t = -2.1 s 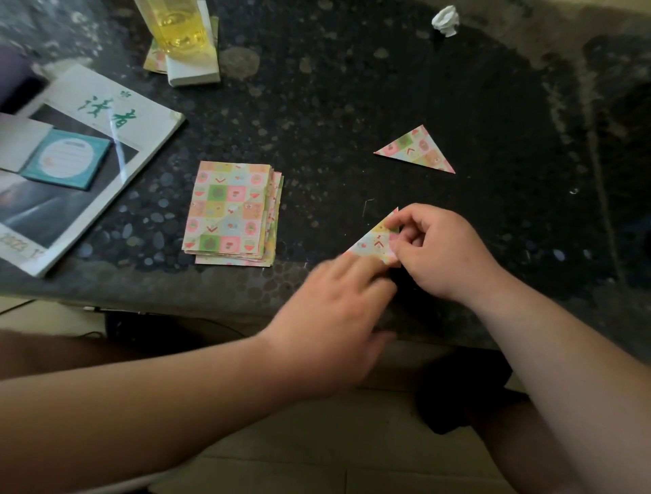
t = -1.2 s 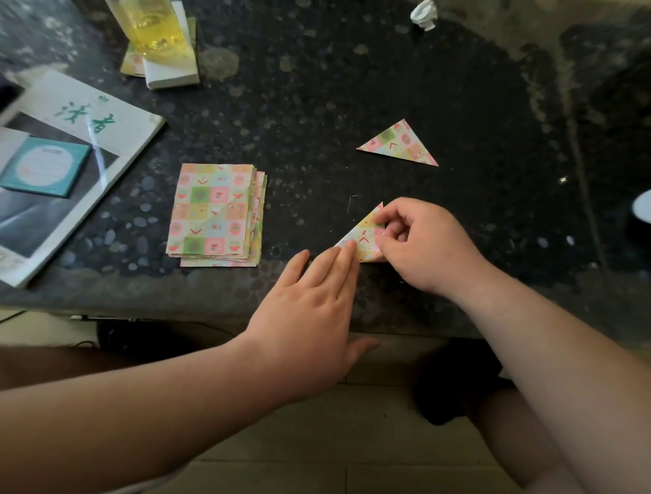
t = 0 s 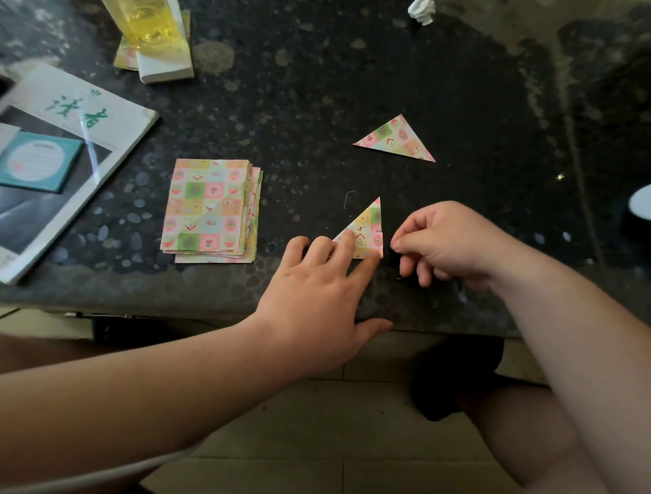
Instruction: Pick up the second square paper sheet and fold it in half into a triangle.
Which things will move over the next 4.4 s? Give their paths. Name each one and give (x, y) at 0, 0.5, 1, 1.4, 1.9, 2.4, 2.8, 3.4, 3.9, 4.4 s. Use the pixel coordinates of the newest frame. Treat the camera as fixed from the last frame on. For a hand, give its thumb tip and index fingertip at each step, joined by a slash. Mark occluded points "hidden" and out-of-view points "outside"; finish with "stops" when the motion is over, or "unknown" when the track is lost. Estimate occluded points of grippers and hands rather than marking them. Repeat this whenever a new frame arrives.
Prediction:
pastel checkered paper sheet: (363, 233) (364, 234) (363, 234) (362, 233) (359, 235) (358, 237) (360, 236) (352, 226) (365, 207) (365, 202)
left hand: (384, 320)/(365, 252) (387, 325)/(361, 251) (396, 325)/(375, 238) (401, 336)/(377, 237) (407, 357)/(382, 245) (378, 353)/(344, 250) (371, 337)/(343, 245) (327, 235)/(325, 222) (324, 211)/(345, 210) (337, 227)/(348, 187)
right hand: (399, 244)/(395, 250) (385, 241)/(387, 247) (373, 234)/(384, 245) (370, 238)/(389, 247) (374, 246)/(389, 248) (365, 250)/(386, 250) (379, 249)/(401, 249) (365, 252)/(361, 252) (382, 236)/(373, 235) (392, 226)/(381, 220)

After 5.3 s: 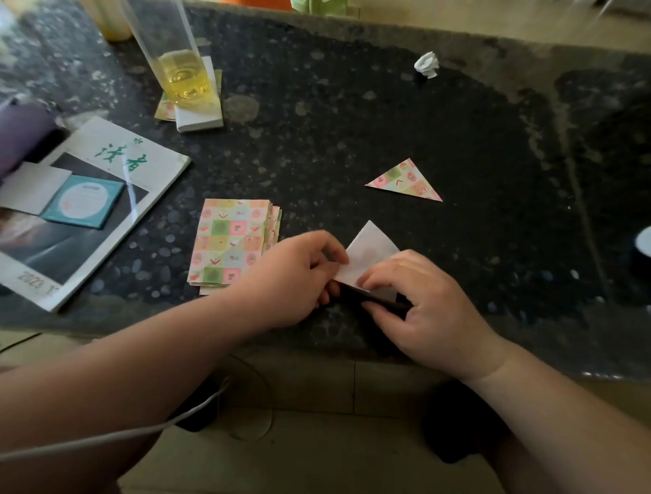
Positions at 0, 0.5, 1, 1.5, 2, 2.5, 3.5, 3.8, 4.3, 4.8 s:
pastel checkered paper sheet: (369, 261) (366, 269) (364, 269) (361, 272) (363, 273) (364, 272) (367, 274) (369, 274) (386, 258) (383, 218)
left hand: (336, 260)/(347, 263) (347, 276)/(346, 276) (351, 345)/(347, 324) (369, 378)/(386, 304) (377, 386)/(397, 313) (410, 439)/(440, 340) (370, 371)/(376, 308) (360, 317)/(364, 284) (366, 264)/(358, 266) (374, 262)/(373, 255)
right hand: (367, 300)/(363, 287) (372, 276)/(376, 252) (368, 274)/(376, 260) (366, 271)/(373, 263) (372, 279)/(381, 272) (380, 285)/(385, 275) (380, 303)/(392, 318) (407, 301)/(422, 314) (378, 275)/(395, 270) (386, 256)/(387, 263)

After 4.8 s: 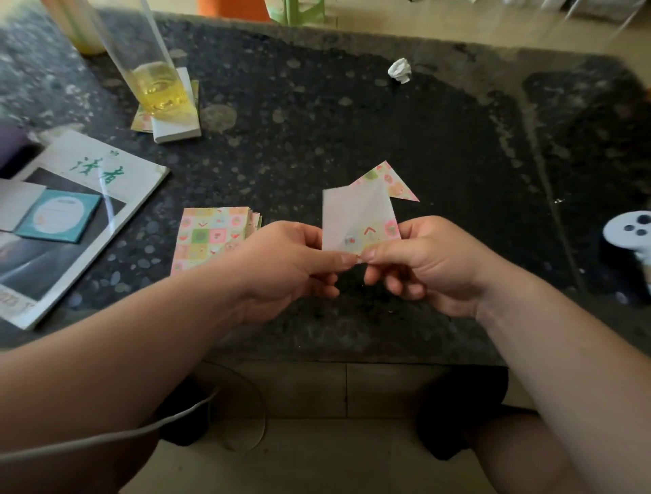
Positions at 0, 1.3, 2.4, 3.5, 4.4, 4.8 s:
pastel checkered paper sheet: (359, 220) (366, 225) (365, 240) (352, 285) (357, 282) (356, 280)
left hand: (352, 263)/(352, 257) (335, 279)/(334, 291) (331, 261)/(326, 263) (333, 336)/(320, 287) (372, 375)/(344, 295) (397, 374)/(371, 274)
right hand: (364, 256)/(364, 264) (359, 258)/(362, 271) (360, 249)/(364, 253) (381, 281)/(359, 266) (383, 266)/(384, 252) (383, 262)/(388, 257)

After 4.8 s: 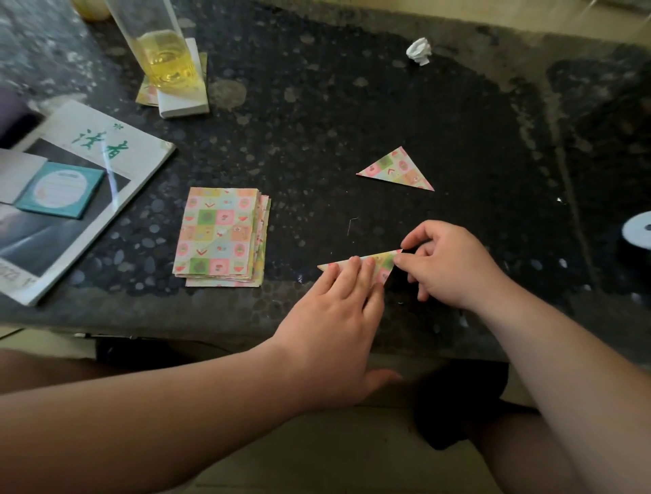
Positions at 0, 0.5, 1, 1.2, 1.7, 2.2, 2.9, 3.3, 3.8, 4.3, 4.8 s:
pastel checkered paper sheet: (366, 269) (368, 270) (368, 271) (368, 270) (364, 270) (400, 223) (392, 226) (370, 228) (369, 239) (364, 218) (373, 230)
left hand: (406, 366)/(383, 264) (400, 359)/(388, 261) (404, 367)/(389, 265) (405, 356)/(390, 266) (334, 252)/(335, 247) (340, 225)/(339, 230) (349, 228)/(358, 263) (345, 249)/(337, 224) (360, 269)/(354, 273) (352, 251)/(362, 260) (356, 255)/(358, 277)
right hand: (394, 252)/(400, 247) (384, 303)/(355, 238) (409, 294)/(393, 234) (376, 257)/(381, 239) (348, 266)/(361, 273) (404, 211)/(402, 223) (408, 225)/(391, 218) (410, 258)/(387, 202) (368, 260)/(370, 259) (361, 247)/(360, 256) (363, 256)/(363, 267)

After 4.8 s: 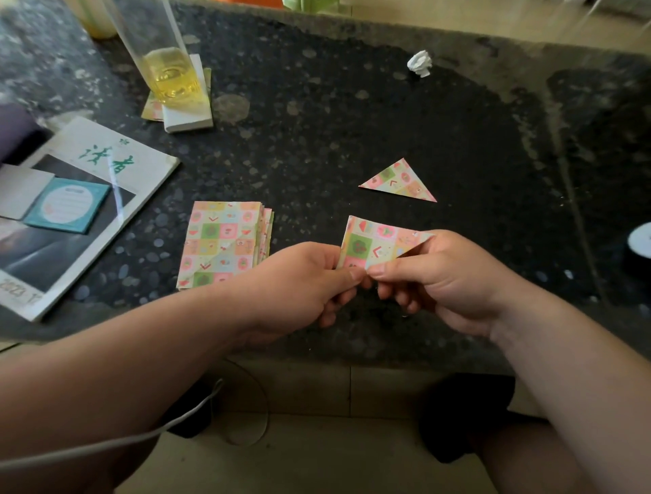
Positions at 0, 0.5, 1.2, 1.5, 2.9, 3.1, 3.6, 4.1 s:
pastel checkered paper sheet: (375, 244) (373, 254) (372, 255) (377, 241) (334, 264) (340, 252) (348, 234) (361, 238)
left hand: (359, 270)/(361, 292) (368, 280)/(368, 300) (375, 287)/(374, 304) (386, 264)/(353, 293) (371, 261)/(374, 265) (368, 250)/(368, 259) (356, 248)/(353, 244) (358, 246)/(352, 235)
right hand: (366, 271)/(367, 282) (370, 274)/(370, 287) (428, 195)/(416, 236) (383, 242)/(412, 256) (398, 253)/(397, 261) (402, 257)/(411, 269) (398, 254)/(397, 253) (386, 255)/(398, 266)

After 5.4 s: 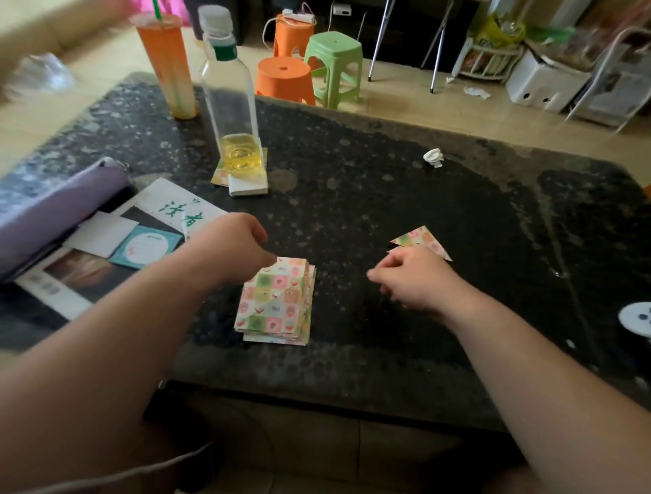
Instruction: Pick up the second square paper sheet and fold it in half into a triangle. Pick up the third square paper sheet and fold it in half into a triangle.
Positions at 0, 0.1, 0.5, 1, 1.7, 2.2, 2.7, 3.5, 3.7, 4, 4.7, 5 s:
pastel checkered paper sheet: (273, 295) (273, 295) (273, 295) (274, 293) (378, 271) (420, 329) (422, 328) (413, 326) stops
left hand: (277, 257)/(266, 238) (272, 282)/(259, 240) (262, 297)/(250, 246) (261, 267)/(257, 239) (357, 286)/(362, 284) (411, 350)/(410, 350) (409, 325)/(409, 321) (433, 416)/(418, 341) (435, 415)/(420, 335) (441, 414)/(424, 334) stops
right hand: (368, 271)/(371, 277) (322, 283)/(327, 280) (300, 300)/(297, 287) (295, 301)/(292, 287) (399, 296)/(423, 234) (447, 353)/(433, 353) (423, 330)/(420, 322) (424, 324)/(428, 320) stops

